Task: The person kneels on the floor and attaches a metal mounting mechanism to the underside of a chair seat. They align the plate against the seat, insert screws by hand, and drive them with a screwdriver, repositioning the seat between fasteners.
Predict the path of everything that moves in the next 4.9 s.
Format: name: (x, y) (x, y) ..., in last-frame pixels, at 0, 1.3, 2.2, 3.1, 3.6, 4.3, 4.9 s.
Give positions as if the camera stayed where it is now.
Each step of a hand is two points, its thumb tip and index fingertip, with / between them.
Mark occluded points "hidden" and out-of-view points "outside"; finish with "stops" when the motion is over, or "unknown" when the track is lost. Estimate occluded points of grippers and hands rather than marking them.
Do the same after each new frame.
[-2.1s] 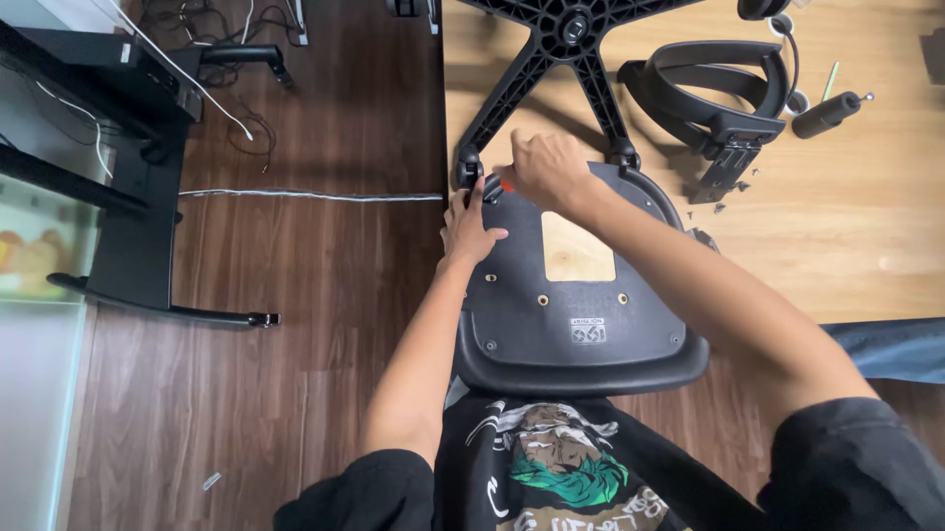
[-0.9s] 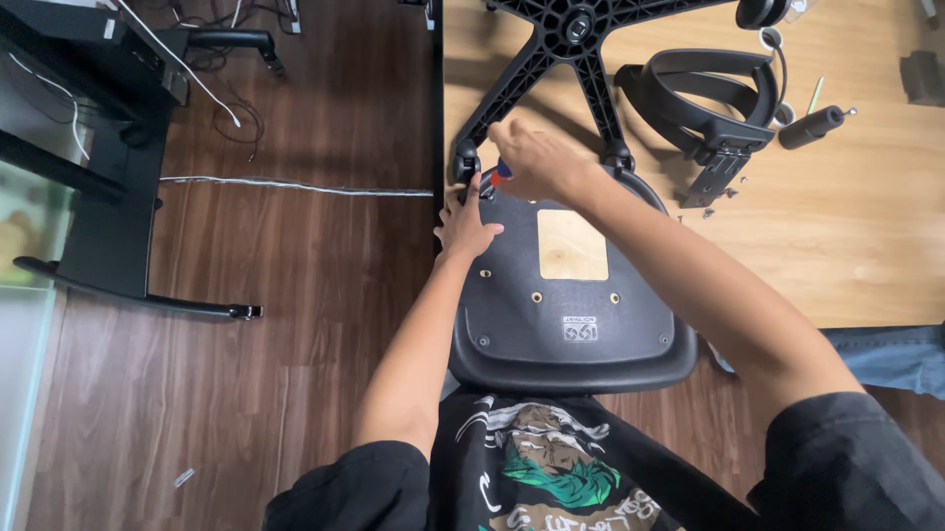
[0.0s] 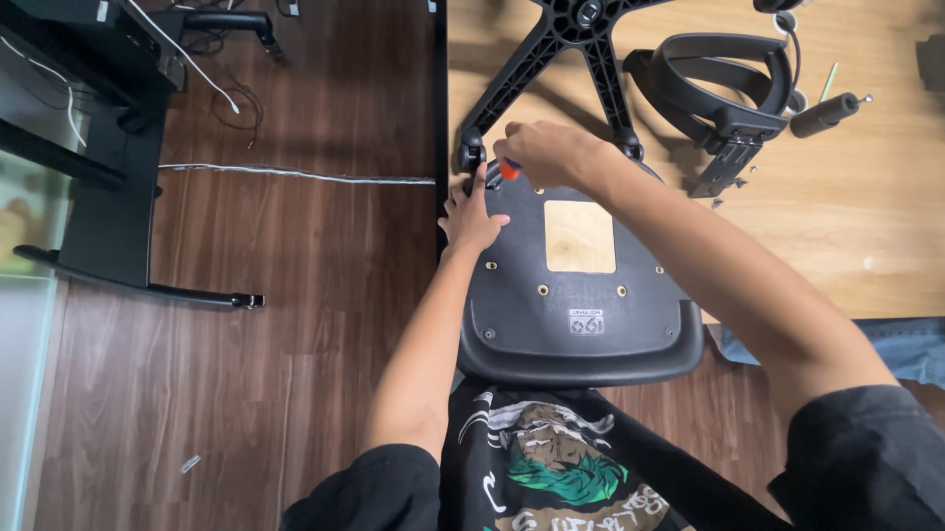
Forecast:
orange and blue screwdriver: (509, 171) (713, 209) (713, 195) (687, 274) (664, 288) (644, 283) (651, 280)
small silver screw: (496, 187) (576, 145) stops
small silver screw: hidden hidden (667, 192) (645, 282) hidden hidden hidden
left hand: (507, 219)/(481, 162) (663, 202)/(669, 185) (669, 189)/(666, 189) (644, 287)/(648, 280) (647, 301)/(653, 290) stops
right hand: (537, 181)/(510, 163) (726, 234)/(722, 219) (713, 212)/(708, 207) (682, 288)/(681, 277) (666, 305)/(664, 297) (647, 303)/(650, 294) (651, 303)/(657, 287)

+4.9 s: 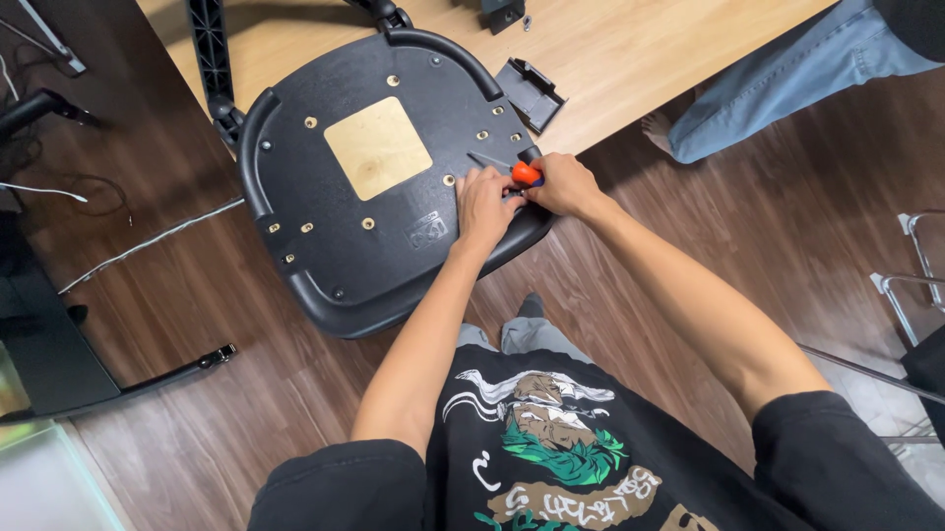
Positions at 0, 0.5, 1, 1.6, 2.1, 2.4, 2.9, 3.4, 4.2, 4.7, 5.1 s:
orange and blue screwdriver: (520, 173) (546, 157) (572, 178) (569, 173) (560, 176) (562, 174) (545, 174) (533, 173) (541, 160) (536, 162) (531, 154)
left hand: (523, 202)/(518, 187) (520, 195)/(517, 187) (518, 191)/(517, 190) (517, 191)/(515, 189) (523, 193)/(520, 187) (523, 193)/(521, 186) (524, 193)/(522, 184) (520, 200)/(523, 179) (549, 172)/(551, 141) (550, 174)/(547, 144) (540, 168)/(537, 143)
right hand: (527, 198)/(531, 174) (554, 177)/(559, 158) (590, 191)/(590, 166) (588, 183)/(588, 162) (575, 183)/(578, 162) (578, 182)/(583, 159) (560, 180)/(553, 149) (540, 177)/(531, 138) (551, 170)/(540, 127) (539, 170)/(533, 142) (529, 165)/(540, 134)

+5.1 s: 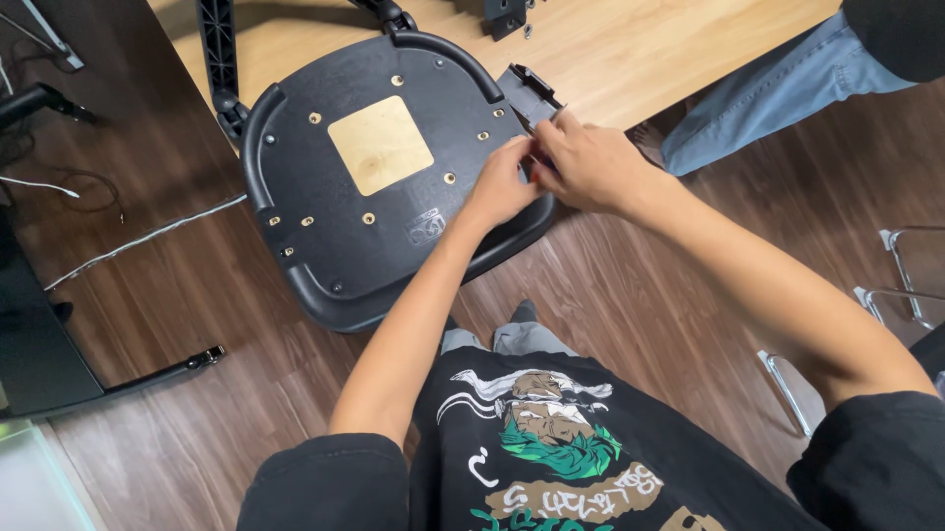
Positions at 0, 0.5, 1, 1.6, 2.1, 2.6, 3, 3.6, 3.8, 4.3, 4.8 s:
orange and blue screwdriver: (537, 161) (541, 159) (537, 175) (547, 164) (554, 165) (551, 161) (546, 177) (553, 189) (554, 191) (554, 189) (561, 190)
left hand: (545, 175)/(544, 151) (547, 182)/(543, 160) (556, 189)/(544, 175) (556, 182)/(551, 158) (555, 185)/(553, 162) (552, 185)/(554, 163) (522, 203)/(532, 175) (523, 214)/(523, 193) (523, 216)/(524, 195) (524, 213)/(525, 194) (529, 214)/(532, 201)
right hand: (536, 170)/(548, 141) (531, 172)/(549, 141) (535, 157)/(558, 136) (548, 181)/(542, 151) (545, 186)/(545, 144) (561, 172)/(554, 143) (546, 157)/(585, 147) (552, 184)/(590, 170) (565, 205)/(562, 163) (549, 173)/(599, 169) (573, 201)/(571, 176)

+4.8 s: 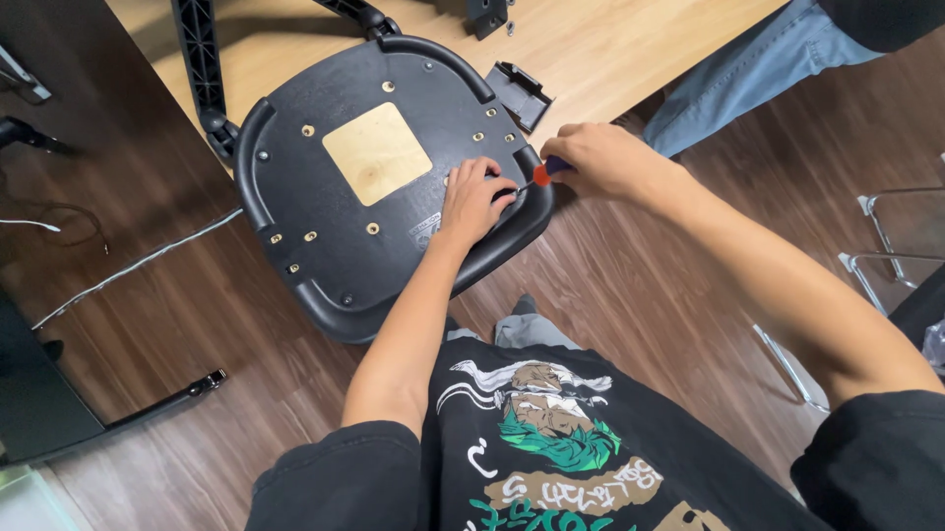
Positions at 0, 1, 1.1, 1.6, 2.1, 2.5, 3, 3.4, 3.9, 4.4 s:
orange and blue screwdriver: (542, 174) (559, 122) (562, 96) (578, 62) (563, 50) (551, 39) (467, 60) (396, 143) (324, 189) (265, 201)
small silver screw: (517, 195) (396, 149) stops
small silver screw: hidden hidden hidden hidden (516, 51) (498, 47) (391, 75) (336, 154) (298, 224) (304, 223)
left hand: (512, 202)/(514, 189) (516, 205)/(517, 192) (519, 185)/(520, 172) (522, 79)/(516, 66) (523, 57)/(512, 57) (494, 42)/(493, 44) (381, 84)/(378, 73) (325, 158)/(326, 143) (290, 225)/(294, 205) (298, 222)/(300, 209)
right hand: (554, 183)/(550, 159) (568, 91)/(595, 91) (577, 74)/(596, 76) (602, 68)/(590, 60) (585, 58)/(573, 51) (573, 49)/(562, 41) (499, 69)/(484, 52) (424, 147)/(411, 129) (341, 183)/(338, 167) (271, 201)/(259, 173)

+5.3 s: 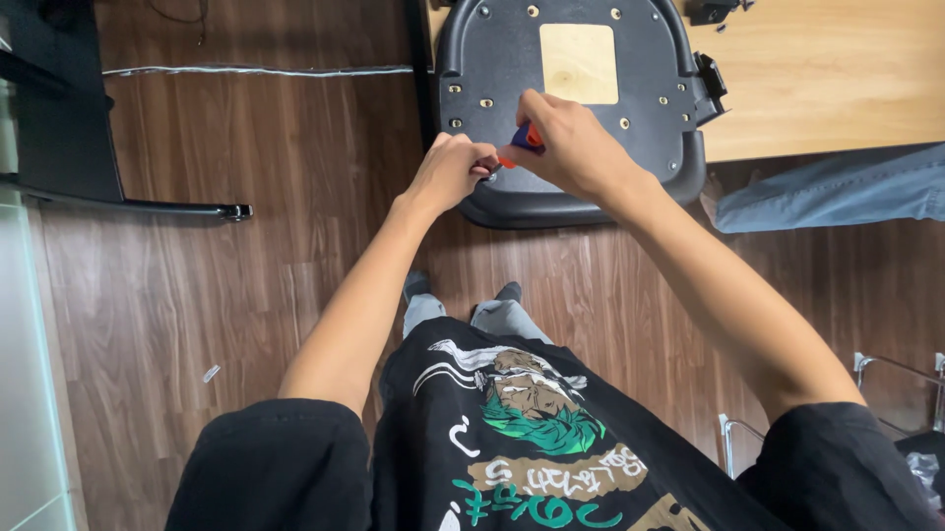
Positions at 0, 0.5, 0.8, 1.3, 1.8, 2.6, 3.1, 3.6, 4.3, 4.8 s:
orange and blue screwdriver: (515, 148) (500, 154) (499, 157) (511, 158) (511, 173) (511, 169) (510, 170) (518, 168) stops
small silver screw: (489, 174) (493, 179) (493, 184) (498, 185) (500, 190) (500, 188) (497, 187) (503, 187) hidden hidden
left hand: (487, 169)/(492, 161) (478, 176)/(480, 154) (499, 172)/(495, 152) (502, 197)/(478, 129) (486, 180)/(474, 127) (490, 179)/(474, 126) (492, 177)/(472, 125) (497, 171)/(493, 116) (542, 179)/(534, 146) (547, 178)/(542, 130)
right hand: (506, 157)/(527, 121) (494, 152)/(502, 122) (494, 161)/(492, 131) (514, 153)/(506, 124) (504, 172)/(515, 138) (522, 160)/(499, 124) (517, 170)/(502, 136) (509, 159)/(514, 118) (510, 134)/(557, 138) (525, 131)/(555, 132)

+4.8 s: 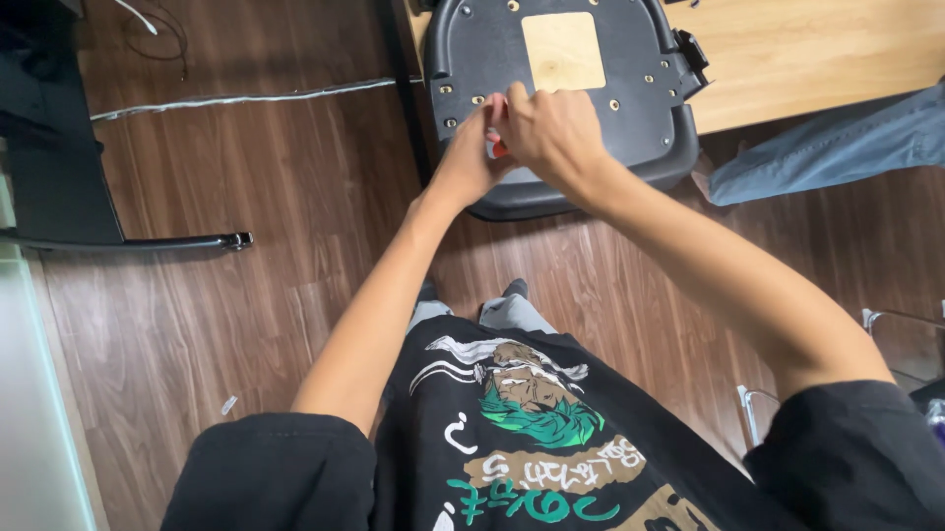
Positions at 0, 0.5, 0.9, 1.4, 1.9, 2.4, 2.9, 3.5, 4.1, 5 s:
orange and blue screwdriver: (499, 146) (501, 132) (509, 141) (512, 151) (503, 143) (504, 159) (508, 150) (503, 165) (501, 160) (498, 151)
left hand: (525, 159)/(515, 111) (507, 157)/(515, 116) (533, 164)/(525, 116) (532, 167)/(518, 85) (536, 164)/(514, 97) (505, 184)/(503, 129) (502, 192)/(492, 146) (496, 187)/(500, 150) (492, 195)/(502, 153) (497, 194)/(490, 170)
right hand: (497, 112)/(527, 112) (510, 146)/(498, 105) (492, 139)/(543, 132) (502, 127)/(549, 136) (499, 148)/(525, 111) (503, 167)/(500, 136) (492, 154)/(527, 135) (505, 169)/(518, 153) (509, 180)/(523, 165) (491, 167)/(508, 139)

